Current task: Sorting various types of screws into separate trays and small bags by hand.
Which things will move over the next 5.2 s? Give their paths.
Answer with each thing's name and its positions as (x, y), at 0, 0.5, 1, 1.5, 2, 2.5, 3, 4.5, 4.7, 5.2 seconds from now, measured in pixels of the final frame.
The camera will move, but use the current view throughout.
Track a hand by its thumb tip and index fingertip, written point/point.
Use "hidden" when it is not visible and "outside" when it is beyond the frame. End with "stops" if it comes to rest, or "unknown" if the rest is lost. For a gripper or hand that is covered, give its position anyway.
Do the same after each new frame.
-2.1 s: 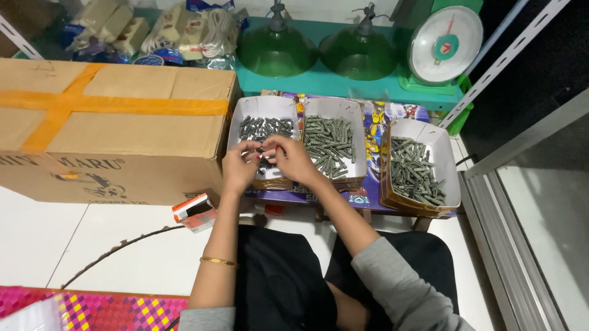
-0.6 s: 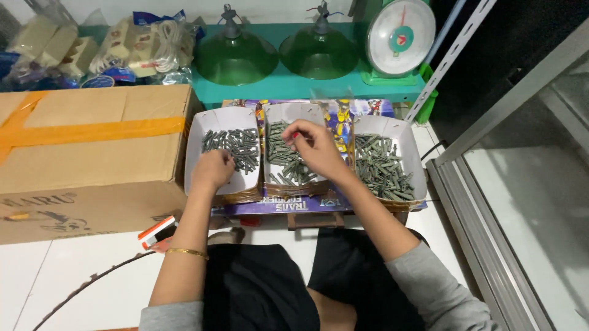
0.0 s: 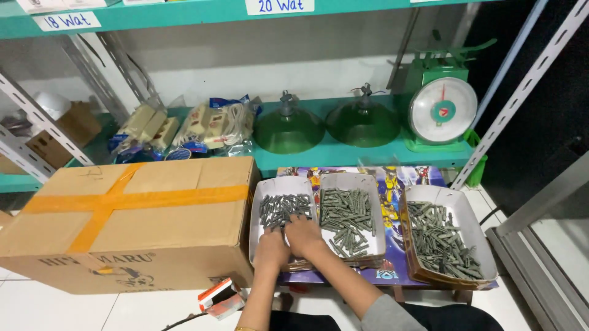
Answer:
left hand: (280, 245)/(279, 234) (285, 244)/(277, 235) (290, 248)/(275, 231) (287, 243)/(280, 229) (325, 220)/(328, 218) (351, 253)/(341, 255) (353, 246)/(344, 245) (339, 230)/(338, 224) (340, 233)/(337, 226) (344, 236)/(345, 237)
right hand: (295, 238)/(294, 230) (295, 241)/(294, 228) (299, 236)/(297, 226) (295, 227)/(293, 223) (361, 219)/(350, 223) (361, 249)/(366, 251) (359, 242)/(368, 245) (332, 234)/(328, 238) (329, 246)/(328, 246) (344, 228)/(336, 237)

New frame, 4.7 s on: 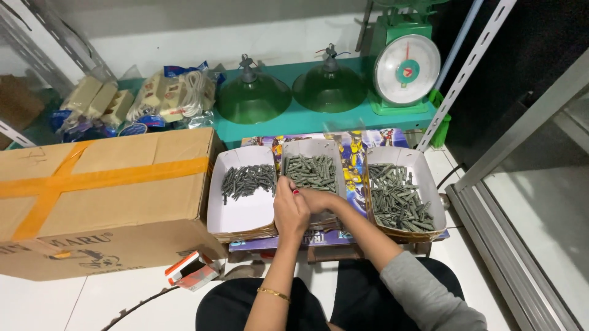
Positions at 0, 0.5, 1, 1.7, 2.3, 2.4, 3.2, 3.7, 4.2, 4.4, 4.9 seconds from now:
handful of grey-green wall plugs: hidden hidden hidden hidden hidden hidden hidden (413, 192) (420, 189) stops
left hand: (298, 195)/(296, 188) (303, 198)/(305, 199) (301, 200)/(302, 205) (301, 200)/(304, 204) (301, 202)/(301, 205) (300, 202)/(301, 205) (373, 184)/(371, 184) (396, 205)/(403, 187) (419, 195)/(415, 186) (414, 194)/(413, 185) (421, 189)/(427, 179)
right hand: (295, 210)/(295, 210) (306, 191)/(299, 200) (320, 201)/(322, 199) (307, 192)/(310, 198) (323, 196)/(325, 195) (323, 195)/(326, 194) (414, 178)/(400, 174) (429, 203)/(418, 193) (430, 196)/(423, 185) (431, 193)/(422, 183) (427, 190)/(424, 184)

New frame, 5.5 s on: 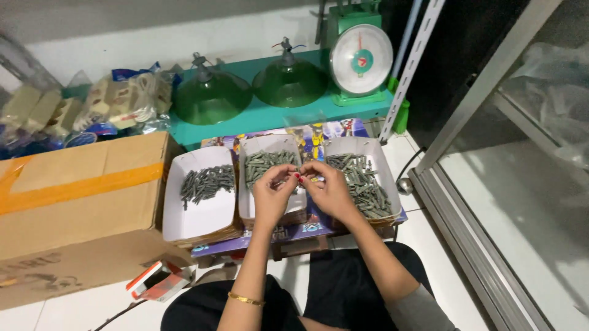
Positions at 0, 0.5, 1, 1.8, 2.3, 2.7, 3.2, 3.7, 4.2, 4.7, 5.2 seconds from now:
handful of grey-green wall plugs: (297, 176) (272, 190) (271, 189) hidden hidden hidden hidden hidden hidden hidden hidden
left hand: (299, 177)/(295, 170) (270, 192)/(267, 185) (266, 195)/(265, 188) (255, 197)/(249, 174) (252, 186)/(247, 169) (340, 179)/(355, 172) (367, 204)/(365, 195) (371, 206)/(363, 194) (361, 201)/(361, 197) (369, 203)/(364, 201) (369, 189)/(367, 187)
right hand: (302, 179)/(300, 172) (278, 194)/(273, 189) (278, 195)/(273, 191) (285, 187)/(286, 188) (303, 165)/(300, 162) (374, 190)/(369, 187) (387, 186)/(368, 190) (384, 198)/(376, 188) (381, 195)/(373, 189) (386, 186)/(378, 187) (380, 181)/(368, 177)

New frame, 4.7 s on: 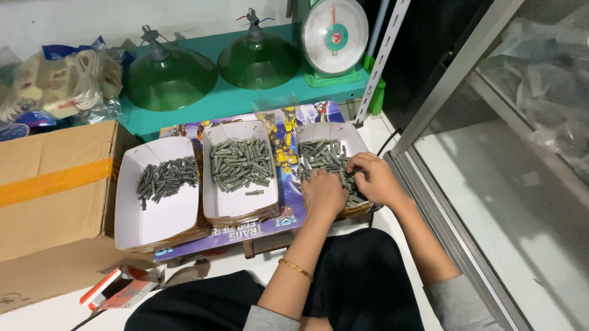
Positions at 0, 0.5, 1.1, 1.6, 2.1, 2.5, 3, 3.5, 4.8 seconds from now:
small dark grey wall plug: hidden (340, 169) (262, 176) (153, 215) (152, 216) (153, 216) (148, 219) (153, 210) (185, 195)
left hand: (342, 191)/(338, 188) (341, 177)/(339, 175) (261, 182)/(263, 177) (158, 224)/(162, 214) (155, 224)/(161, 215) (158, 223)/(164, 218) (152, 228)/(158, 218) (153, 219)/(158, 210) (262, 169)/(263, 166)
right hand: (359, 173)/(351, 174) (353, 169)/(341, 164) (268, 186)/(256, 164) (161, 231)/(146, 210) (162, 227)/(150, 210) (160, 226)/(154, 216) (157, 225)/(148, 218) (169, 212)/(158, 206) (265, 164)/(265, 164)

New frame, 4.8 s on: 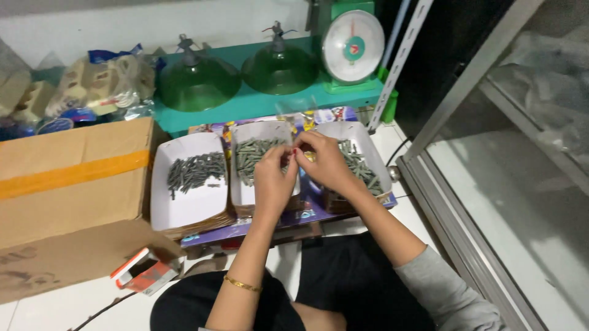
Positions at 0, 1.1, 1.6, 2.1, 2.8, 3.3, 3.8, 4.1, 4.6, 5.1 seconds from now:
handful of grey-green wall plugs: hidden (347, 154) (286, 164) (267, 176) (269, 180) stops
left hand: (294, 157)/(294, 154) (343, 158)/(347, 148) (284, 164)/(283, 158) (266, 178)/(264, 173) (270, 187)/(269, 182) (274, 190)/(271, 185) (271, 187)/(271, 186) (268, 186)/(270, 181) (263, 183)/(265, 178) (265, 186)/(269, 183)
right hand: (296, 153)/(296, 153) (354, 156)/(346, 152) (291, 172)/(286, 158) (272, 180)/(266, 166) (273, 189)/(269, 178) (269, 192)/(271, 181) (271, 191)/(273, 182) (271, 187)/(272, 178) (274, 196)/(265, 172) (274, 201)/(271, 181)

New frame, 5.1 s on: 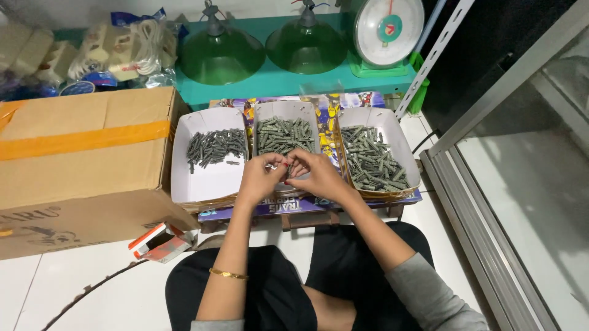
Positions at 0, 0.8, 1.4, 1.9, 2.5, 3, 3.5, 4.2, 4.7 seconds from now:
left hand: (282, 168)/(287, 165) (283, 168)/(287, 162) (280, 172)/(286, 162) (279, 169)/(287, 166) (280, 165)/(287, 163) (278, 163)/(279, 155) (268, 165)/(272, 157) (271, 170)/(271, 156) (342, 145)/(352, 134)
right hand: (290, 184)/(289, 163) (290, 180)/(288, 162) (289, 182)/(290, 159) (285, 180)/(286, 156) (275, 178)/(285, 161) (279, 174)/(281, 144) (289, 161)/(284, 146) (295, 145)/(289, 139) (374, 136)/(368, 133)

